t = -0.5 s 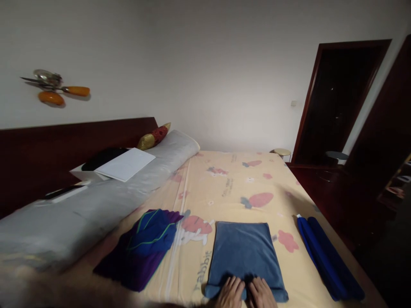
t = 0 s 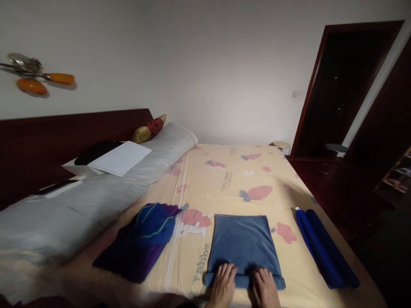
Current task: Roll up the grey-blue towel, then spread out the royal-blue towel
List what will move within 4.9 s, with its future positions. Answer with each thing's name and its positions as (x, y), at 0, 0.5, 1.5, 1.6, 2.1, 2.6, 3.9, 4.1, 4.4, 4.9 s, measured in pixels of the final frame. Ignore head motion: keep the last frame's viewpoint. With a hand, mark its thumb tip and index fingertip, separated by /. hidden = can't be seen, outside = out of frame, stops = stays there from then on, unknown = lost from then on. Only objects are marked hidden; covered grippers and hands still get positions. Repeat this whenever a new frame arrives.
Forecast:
left hand: (229, 282)/(238, 270) (218, 271)/(224, 254) (232, 296)/(242, 279) (228, 295)/(239, 278) (215, 282)/(223, 276) (223, 271)/(229, 259) (237, 268)/(245, 252) (230, 263)/(233, 249) (218, 266)/(221, 253) (222, 277)/(230, 262)
right hand: (254, 285)/(251, 274) (267, 277)/(264, 260) (252, 294)/(246, 280) (253, 298)/(247, 281) (263, 281)/(260, 276) (259, 275)/(252, 262) (245, 271)/(240, 256) (254, 262)/(253, 250) (267, 271)/(263, 258) (260, 276)/(256, 265)

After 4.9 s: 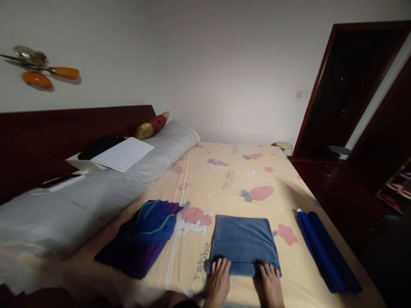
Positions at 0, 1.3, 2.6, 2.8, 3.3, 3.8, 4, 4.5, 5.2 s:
left hand: (222, 276)/(230, 261) (240, 268)/(246, 254) (219, 270)/(224, 257) (219, 278)/(225, 263) (220, 267)/(226, 256) (238, 275)/(245, 257) (235, 268)/(237, 254) (236, 267)/(240, 254) (239, 264)/(240, 251)
right hand: (260, 276)/(256, 265) (249, 271)/(245, 256) (262, 274)/(258, 261) (259, 279)/(256, 265) (261, 270)/(256, 265) (245, 274)/(242, 259) (251, 270)/(249, 257) (249, 268)/(248, 256) (248, 267)/(246, 255)

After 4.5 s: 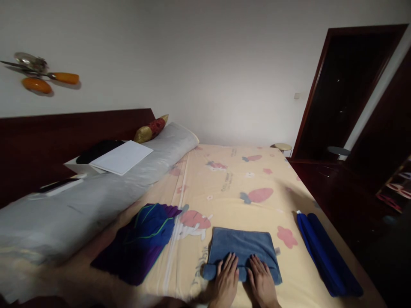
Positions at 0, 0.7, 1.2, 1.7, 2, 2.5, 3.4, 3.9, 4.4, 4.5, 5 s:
left hand: (235, 271)/(239, 258) (238, 269)/(240, 255) (232, 273)/(235, 258) (240, 273)/(242, 256) (238, 276)/(241, 258) (223, 281)/(231, 268) (232, 279)/(241, 263) (227, 272)/(227, 260) (242, 275)/(243, 263) (242, 276)/(244, 263) (233, 273)/(234, 260)
right hand: (249, 272)/(248, 260) (247, 271)/(246, 259) (253, 277)/(250, 265) (247, 274)/(245, 262) (249, 277)/(245, 263) (257, 282)/(250, 269) (248, 277)/(243, 265) (254, 274)/(254, 264) (248, 273)/(246, 264) (247, 273)/(245, 264) (253, 273)/(251, 263)

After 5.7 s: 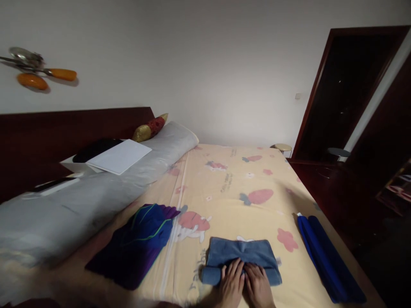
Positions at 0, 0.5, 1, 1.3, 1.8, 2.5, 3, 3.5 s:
left hand: (240, 276)/(243, 262) (227, 287)/(232, 265) (218, 282)/(224, 263) (219, 281)/(223, 260) (226, 291)/(235, 260) (227, 293)/(233, 258) (227, 293)/(233, 257) (230, 291)/(232, 258)
right hand: (246, 277)/(243, 267) (259, 287)/(254, 269) (260, 280)/(258, 269) (255, 279)/(255, 265) (255, 286)/(249, 261) (263, 267)/(262, 257) (267, 266)/(261, 255) (269, 255)/(270, 259)

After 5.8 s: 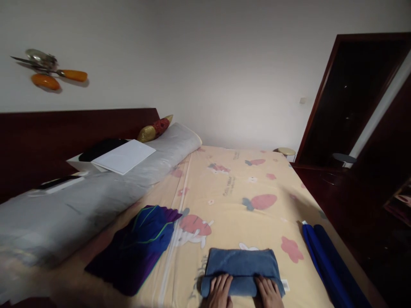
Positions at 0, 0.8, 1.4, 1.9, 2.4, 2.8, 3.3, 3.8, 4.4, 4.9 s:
grey-blue towel: (243, 273) (244, 274) (245, 275) (244, 276) (242, 277) (244, 275) (244, 274) (243, 274) (245, 273) (257, 290)
left hand: (225, 304)/(232, 277) (237, 297)/(246, 267) (219, 290)/(223, 259) (220, 295)/(232, 270) (218, 282)/(226, 265) (236, 291)/(241, 263) (229, 291)/(236, 261) (217, 287)/(221, 260) (225, 288)/(228, 268) unknown
right hand: (260, 296)/(253, 281) (245, 294)/(241, 271) (266, 292)/(269, 268) unknown

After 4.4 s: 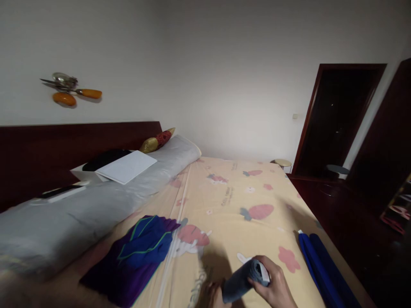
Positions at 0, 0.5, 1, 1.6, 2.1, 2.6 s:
grey-blue towel: (243, 281) (253, 286) (280, 278) (301, 235) (297, 265) (327, 234)
right hand: (252, 281)/(251, 266) (252, 281)/(252, 273) (287, 258)/(289, 250) (311, 241)/(317, 235) (325, 307)/(314, 293) (348, 251)/(352, 247)

